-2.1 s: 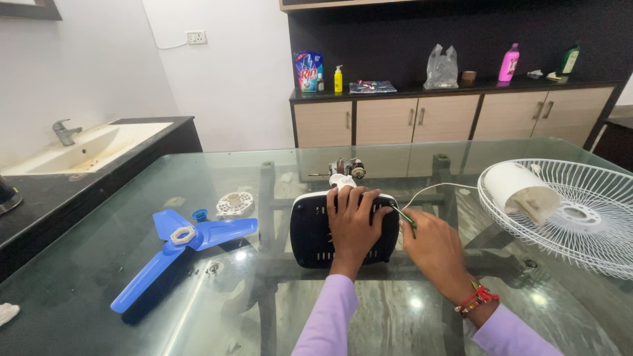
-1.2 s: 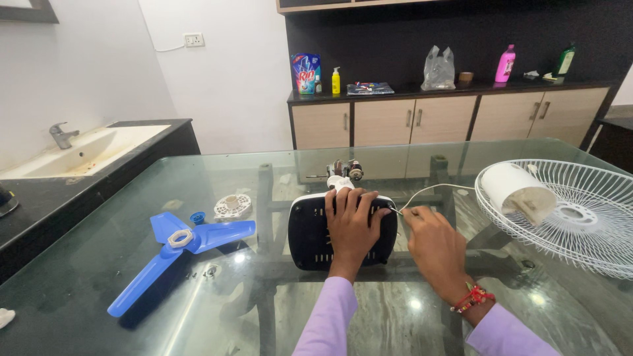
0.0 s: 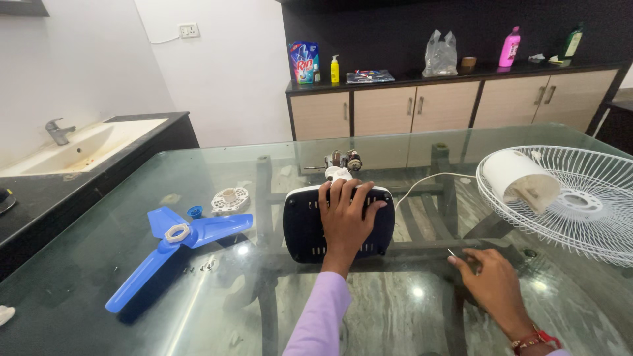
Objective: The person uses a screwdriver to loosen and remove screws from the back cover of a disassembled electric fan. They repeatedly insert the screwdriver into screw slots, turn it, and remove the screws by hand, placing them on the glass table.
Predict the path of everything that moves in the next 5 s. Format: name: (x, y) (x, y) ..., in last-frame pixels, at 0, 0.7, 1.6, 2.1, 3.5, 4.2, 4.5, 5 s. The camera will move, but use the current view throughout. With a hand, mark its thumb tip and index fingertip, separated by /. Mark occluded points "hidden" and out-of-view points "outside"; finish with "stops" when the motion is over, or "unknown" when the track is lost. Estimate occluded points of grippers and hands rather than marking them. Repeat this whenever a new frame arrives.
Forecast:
green-handled screwdriver: (468, 264) (470, 278) stops
small screw with black rubber foot: (385, 197) (387, 197) (385, 198) (388, 200) (394, 209) (376, 234) stops
left hand: (383, 201)/(369, 186) (370, 202)/(370, 185) (366, 202)/(369, 184) (366, 202)/(369, 185) (365, 204)/(356, 176) (365, 234)/(366, 225) (371, 237)/(372, 229) (372, 239)/(373, 230)
right hand: (453, 261)/(465, 252) (382, 206)/(391, 189) (384, 206)/(390, 193) (385, 203)/(392, 195) (393, 212)/(396, 209) (381, 239)/(378, 232) (385, 235)/(377, 231) (382, 240)/(375, 233)

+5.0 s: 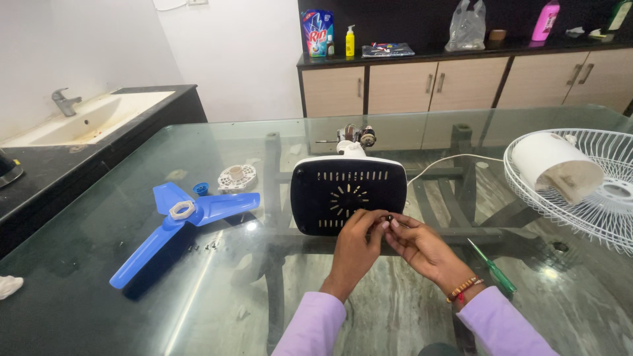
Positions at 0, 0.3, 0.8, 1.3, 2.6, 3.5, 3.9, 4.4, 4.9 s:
small screw with black rubber foot: (389, 219) (387, 220) (385, 221) (388, 220) (412, 212) (384, 223) (435, 191) (457, 184) (445, 196)
right hand: (396, 223)/(388, 216) (395, 224)/(386, 221) (395, 224)/(386, 222) (396, 225)/(388, 223) (417, 208)/(410, 213) (391, 223)/(386, 222) (440, 195)/(437, 192) (459, 184)/(458, 184) (446, 194)/(452, 197)

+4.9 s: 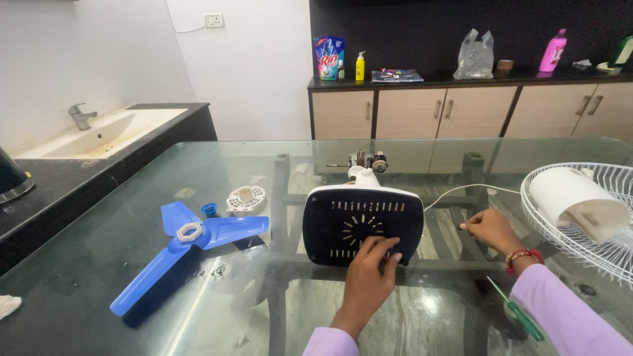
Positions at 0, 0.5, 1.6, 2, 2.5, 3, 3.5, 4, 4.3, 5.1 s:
left hand: (399, 256)/(399, 240) (399, 258)/(398, 234) (375, 252)/(340, 210) (373, 249)/(340, 208) (373, 250)/(339, 209) (372, 249)/(339, 208) (371, 249)/(339, 208) (372, 251)/(339, 209) (372, 251)/(339, 209) (382, 252)/(364, 222)
right hand: (462, 226)/(468, 229) (475, 225)/(469, 222) (479, 241)/(480, 237) (478, 239)/(479, 234) (467, 236)/(471, 231) (466, 237)/(469, 234) (479, 231)/(483, 230) (463, 237)/(472, 238) (465, 239)/(473, 238) (498, 286)/(507, 283)

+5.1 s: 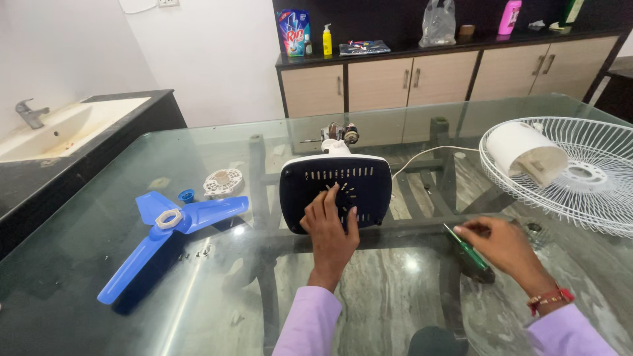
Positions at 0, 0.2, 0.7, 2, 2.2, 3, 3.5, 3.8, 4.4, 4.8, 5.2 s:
green-handled screwdriver: (468, 249) (467, 248) (467, 241) (404, 224) (403, 226) (416, 216) (418, 214) (421, 214) (412, 219) (405, 220) (403, 221)
left hand: (354, 211)/(335, 186) (356, 212)/(343, 192) (357, 213)/(345, 213) (346, 208)/(339, 221) (345, 205)/(335, 224) (366, 218)/(356, 224) (411, 249)/(395, 246) (415, 257)/(399, 250) (351, 205)/(344, 211) (269, 198)/(259, 199) (282, 196)/(287, 203)
right hand: (458, 231)/(466, 228) (451, 259)/(468, 241) (455, 230)/(462, 228) (392, 223)/(393, 215) (391, 224)/(391, 215) (402, 210)/(403, 205) (404, 210)/(408, 206) (407, 207)/(410, 204) (398, 214)/(401, 210) (393, 218)/(396, 212) (391, 219)/(394, 213)

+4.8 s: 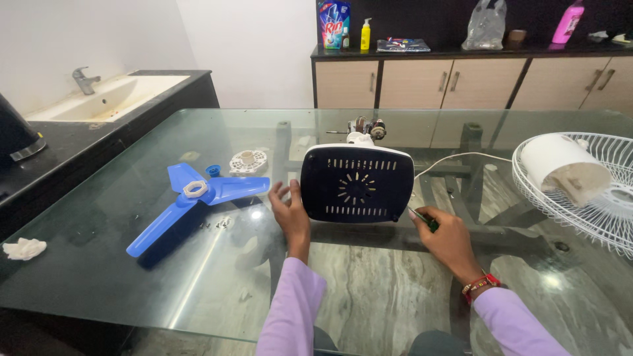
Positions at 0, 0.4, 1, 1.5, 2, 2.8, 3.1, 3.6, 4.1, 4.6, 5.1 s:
green-handled screwdriver: (425, 220) (423, 220) (400, 215) (388, 197) (385, 208) (374, 211) (374, 207) (375, 209) (374, 209) (376, 214) (375, 215)
fan body with black base cover: (356, 184) (358, 182) (396, 169) (399, 173) (410, 168) (396, 168) (399, 168) stops
left hand: (292, 180)/(282, 180) (304, 181)/(308, 188) (331, 173)/(339, 171) (339, 186)/(341, 173) (351, 185)/(360, 174) (334, 182)/(348, 172) stops
right hand: (413, 216)/(417, 211) (411, 217)/(414, 211) (396, 225)/(399, 208) (385, 202)/(390, 189) (385, 213)/(392, 205) (369, 217)/(373, 202) (368, 213)/(374, 200) (369, 213)/(372, 200) (369, 213)/(370, 197) (368, 214)/(369, 208) (366, 215)/(367, 201)

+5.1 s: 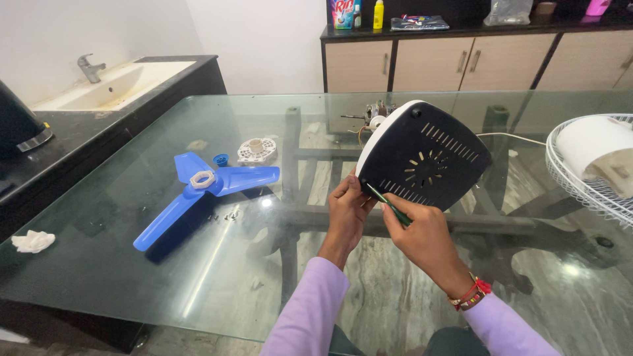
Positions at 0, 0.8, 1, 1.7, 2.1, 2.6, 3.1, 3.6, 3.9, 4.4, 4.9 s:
green-handled screwdriver: (393, 208) (383, 196) (374, 194) (388, 204) (386, 203) (373, 192) (371, 196) (390, 203) (387, 205) stops
left hand: (352, 174)/(366, 163) (351, 174)/(362, 163) (349, 174)/(361, 164) (346, 174)/(360, 166) (350, 174)/(362, 166) (346, 177)/(357, 168) (340, 174)/(353, 169) (341, 175)/(355, 170) (342, 176)/(356, 170) stops

